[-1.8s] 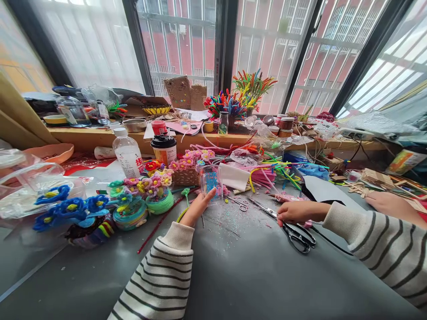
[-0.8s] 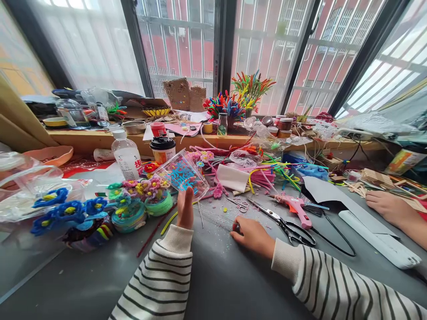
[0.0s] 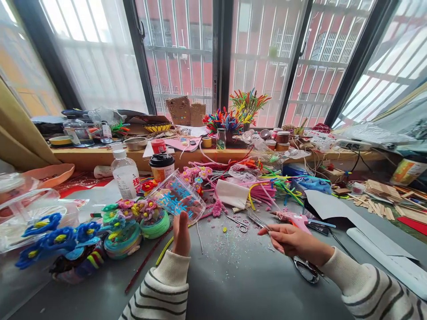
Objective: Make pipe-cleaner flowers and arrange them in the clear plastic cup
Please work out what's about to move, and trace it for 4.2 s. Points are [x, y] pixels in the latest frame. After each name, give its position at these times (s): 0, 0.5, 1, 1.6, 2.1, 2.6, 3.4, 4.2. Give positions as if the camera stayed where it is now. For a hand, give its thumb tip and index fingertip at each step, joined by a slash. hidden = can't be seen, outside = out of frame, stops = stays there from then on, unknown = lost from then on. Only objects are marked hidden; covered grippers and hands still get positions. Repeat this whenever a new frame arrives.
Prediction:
clear plastic cup with blue print: [179, 200] [186, 202] [189, 202] [189, 202] stops
bunch of thin wire stems: [258, 220] [245, 151] [243, 157] [241, 160] [239, 162] stops
left hand: [182, 211]/[191, 200] [189, 212]/[195, 202] [195, 212]/[196, 201] [196, 214]/[196, 205] [196, 213]/[196, 205] [198, 210]/[198, 204] stops
right hand: [269, 232]/[266, 238] [247, 162]/[242, 162] [234, 146]/[231, 148] unknown

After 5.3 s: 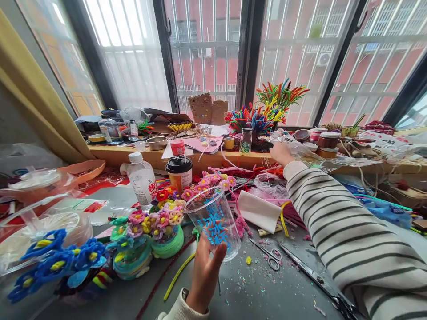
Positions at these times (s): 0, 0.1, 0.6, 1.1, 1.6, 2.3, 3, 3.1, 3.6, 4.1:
clear plastic cup with blue print: [213, 224] [214, 224] [214, 224] [215, 225] [219, 221] [258, 251] [260, 266] [261, 271] [272, 252] [281, 274]
left hand: [221, 241]/[219, 224] [221, 241]/[219, 224] [222, 240]/[219, 222] [223, 241]/[220, 223] [231, 238]/[222, 223] [258, 287]/[258, 248] [269, 304]/[267, 270] [269, 312]/[272, 279] [285, 306]/[274, 248] outside/[291, 288]
right hand: [263, 146]/[264, 145] [265, 149]/[265, 147] [268, 185]/[270, 188] [275, 165]/[275, 168] [270, 166]/[269, 165] [245, 283]/[256, 240] [260, 306]/[256, 252] [262, 316]/[254, 256] [263, 284]/[271, 239] [288, 310]/[271, 246]

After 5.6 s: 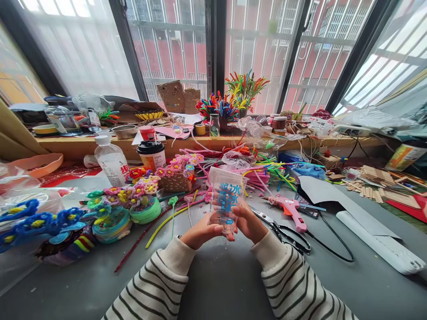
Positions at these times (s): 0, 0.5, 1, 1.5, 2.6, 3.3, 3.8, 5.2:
clear plastic cup with blue print: [225, 201] [225, 200] [225, 199] [225, 198] [215, 190] [209, 188] [226, 195] [189, 183]
left hand: [222, 231]/[235, 220] [222, 230]/[234, 218] [229, 231]/[235, 224] [235, 227]/[232, 219] [218, 216]/[226, 206] [220, 211]/[221, 201] [230, 223]/[219, 198] [207, 199]/[196, 193]
right hand: [231, 210]/[217, 193] [235, 205]/[220, 190] [229, 206]/[220, 192] [230, 206]/[224, 188] [226, 217]/[232, 181] [221, 216]/[219, 193] [217, 215]/[225, 188] [275, 190]/[272, 189]

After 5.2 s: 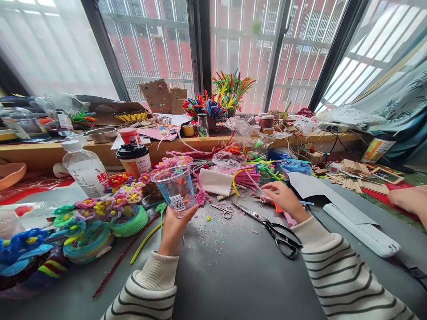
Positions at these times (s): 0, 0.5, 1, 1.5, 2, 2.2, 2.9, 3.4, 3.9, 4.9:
large white paper sheet: [325, 194] [316, 189] [311, 186] [317, 181] [327, 188] stops

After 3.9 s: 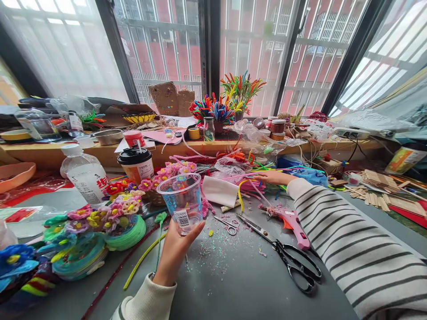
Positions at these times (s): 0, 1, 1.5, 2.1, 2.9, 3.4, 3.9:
blue plastic bag: [310, 176] [310, 176] [323, 176] [320, 180] stops
right hand: [254, 178]/[256, 178] [273, 184]/[272, 183] [293, 177]/[292, 175] [274, 187]/[269, 185] [284, 169]/[279, 169] unknown

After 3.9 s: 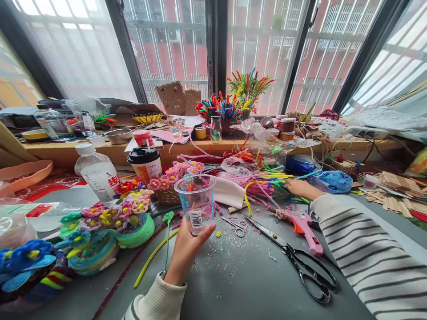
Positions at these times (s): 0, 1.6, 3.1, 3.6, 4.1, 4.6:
clear plastic cup with blue print: [197, 203] [196, 203] [197, 193] [206, 198] [211, 200] [210, 200]
large white paper sheet: [387, 219] [339, 211] [358, 222] stops
black utility knife: [326, 229] [326, 229] [248, 223] [245, 212] [251, 213] [243, 214]
left hand: [214, 222]/[201, 212] [212, 224]/[199, 213] [202, 209]/[202, 203] [213, 216]/[212, 204] [222, 221]/[216, 208] [220, 221]/[212, 207]
right hand: [284, 187]/[283, 185] [351, 201]/[345, 207] [243, 218]/[240, 214] [242, 221]/[241, 217] [248, 222]/[246, 213] [244, 222]/[237, 211]

